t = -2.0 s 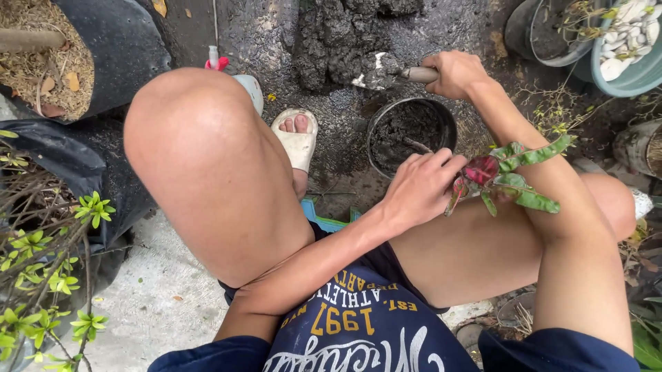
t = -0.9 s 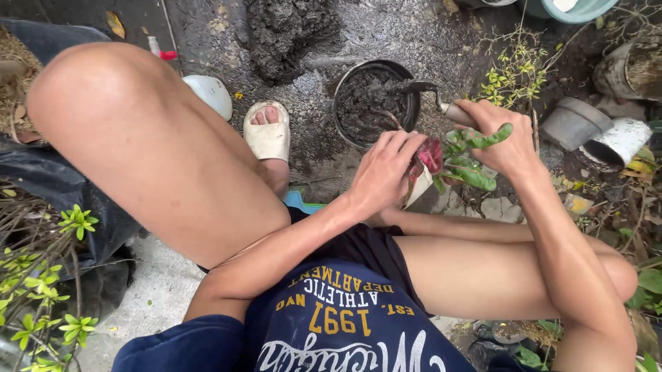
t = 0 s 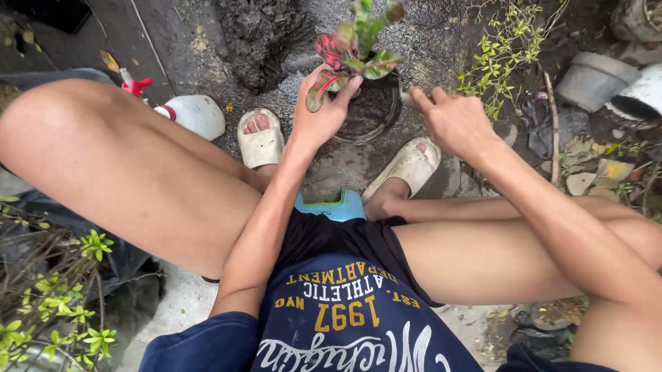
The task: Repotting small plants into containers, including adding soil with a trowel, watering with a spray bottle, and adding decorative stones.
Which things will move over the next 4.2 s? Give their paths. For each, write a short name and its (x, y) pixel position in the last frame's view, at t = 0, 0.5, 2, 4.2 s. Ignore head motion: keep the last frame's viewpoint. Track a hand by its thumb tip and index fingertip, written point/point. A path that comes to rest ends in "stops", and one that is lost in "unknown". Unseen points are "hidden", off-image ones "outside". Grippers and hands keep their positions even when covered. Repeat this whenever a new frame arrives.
metal trowel with wooden handle: (401, 96) (403, 87) (387, 112) (346, 152)
left hand: (358, 78)/(356, 81) (355, 74)/(355, 70) (355, 74)/(357, 68) (362, 115)/(355, 98)
right hand: (414, 109)/(411, 85) (424, 108)/(413, 77) (395, 124)/(405, 134) (353, 163)/(356, 178)

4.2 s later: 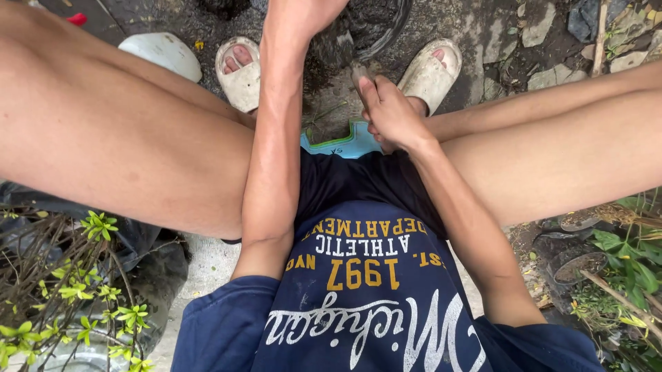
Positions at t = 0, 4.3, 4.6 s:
metal trowel with wooden handle: (352, 64) outside (420, 27)
left hand: (365, 7)/outside outside outside
right hand: (362, 77)/(368, 97) outside (435, 65)/(434, 31)

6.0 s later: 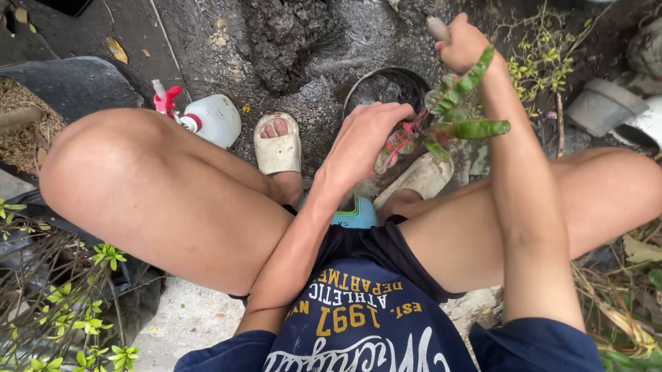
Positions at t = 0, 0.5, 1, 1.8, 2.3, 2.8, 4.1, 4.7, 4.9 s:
metal trowel with wooden handle: (432, 23) (391, 10) (420, 27) (441, 159) (441, 177) (418, 163) (395, 151) (426, 159) (411, 143)
small plant with red and green leaves: (440, 119) (451, 116) (440, 112) (419, 107) stops
left hand: (390, 156)/(405, 127) (388, 146)/(417, 116) (395, 134)/(406, 124) (400, 128)/(395, 122) (404, 124)/(393, 121) (394, 123)/(390, 119) (400, 123)/(393, 120) stops
right hand: (437, 45)/(454, 31) (396, 36)/(410, 27) (435, 56)/(446, 41) (448, 173)/(457, 184) (460, 193)/(465, 210) (413, 189)/(428, 166) (389, 177)/(407, 157) (422, 195)/(442, 160) (417, 190)/(418, 144)

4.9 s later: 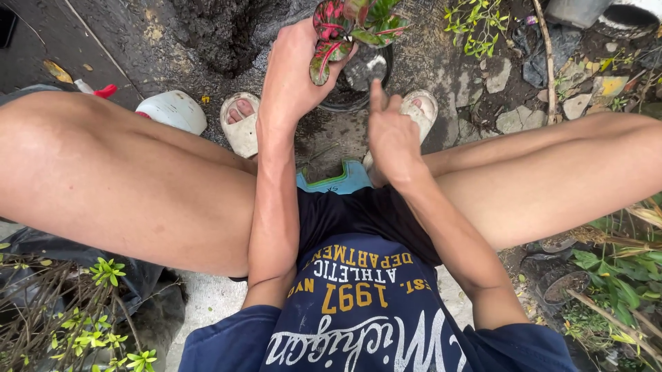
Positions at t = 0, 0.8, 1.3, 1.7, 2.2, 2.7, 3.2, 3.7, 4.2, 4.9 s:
metal trowel with wooden handle: (372, 83) (358, 101) (355, 111) (379, 87) (368, 108) (355, 125) (380, 111) (391, 104) (385, 96) (376, 98)
small plant with red and green leaves: (352, 26) (351, 29) (351, 25) (349, 27) (349, 30) (347, 28) (346, 29) (337, 29) (344, 27) (342, 31)
left hand: (342, 53)/(333, 50) (334, 58)/(331, 49) (352, 44)/(342, 45) (349, 46)/(340, 42) (344, 50)/(329, 41) (348, 46)/(336, 43) (349, 45)/(331, 42) (344, 43)/(329, 39) (352, 39)/(330, 43) (352, 41)/(324, 47)
right hand: (392, 131)/(380, 82) (353, 138)/(352, 108) (366, 152)/(348, 130) (369, 112)/(377, 93) (358, 126)/(372, 108) (350, 145)/(361, 128) (391, 124)/(400, 108) (421, 106)/(429, 95) (405, 96)/(413, 92) (403, 95)/(408, 97)

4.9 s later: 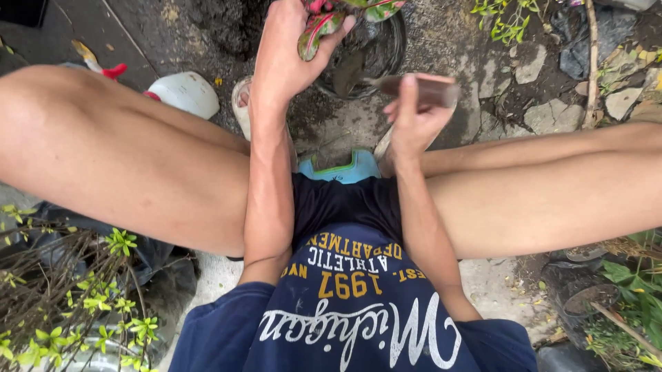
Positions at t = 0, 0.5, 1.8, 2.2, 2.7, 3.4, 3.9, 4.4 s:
metal trowel with wooden handle: (381, 84) (385, 88) (402, 79) (402, 77) (402, 83) (399, 81) (404, 66) (395, 80)
small plant with red and green leaves: (341, 10) (343, 10) outside outside (333, 1) (331, 2) (332, 16) (328, 15)
left hand: (352, 21)/(323, 27) (349, 22)/(328, 27) (335, 12)/(321, 2) (334, 13)/(321, 8) (337, 13)/(319, 18) (336, 14)/(318, 10) (330, 19)/(318, 12) (330, 20)/(318, 1)
right hand: (409, 82)/(416, 84) (411, 84)/(418, 88) (444, 71)/(449, 71) (439, 70)/(441, 74) (436, 73)/(439, 82) (434, 69)/(433, 82) (442, 68)/(447, 75) (433, 77)/(433, 83)

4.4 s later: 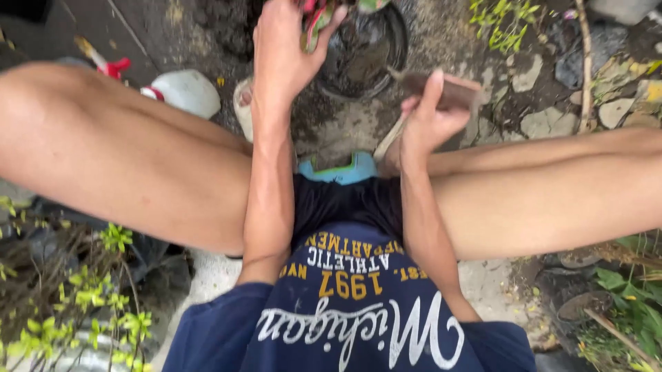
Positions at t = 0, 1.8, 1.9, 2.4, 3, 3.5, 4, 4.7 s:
metal trowel with wooden handle: (399, 77) hidden hidden hidden outside outside outside hidden
small plant with red and green leaves: (336, 8) (391, 16) (386, 11) stops
white spray bottle with red nozzle: (184, 94) (184, 94) (184, 94) (184, 94) (175, 82) (230, 94) (330, 133) (403, 117)
left hand: (338, 13)/outside (319, 75)/(346, 19) (325, 66)/(336, 15) (202, 30)/(216, 37) (121, 123)/(77, 118) (114, 103)/(98, 106) (238, 55)/(196, 25) (312, 22)/(291, 10)

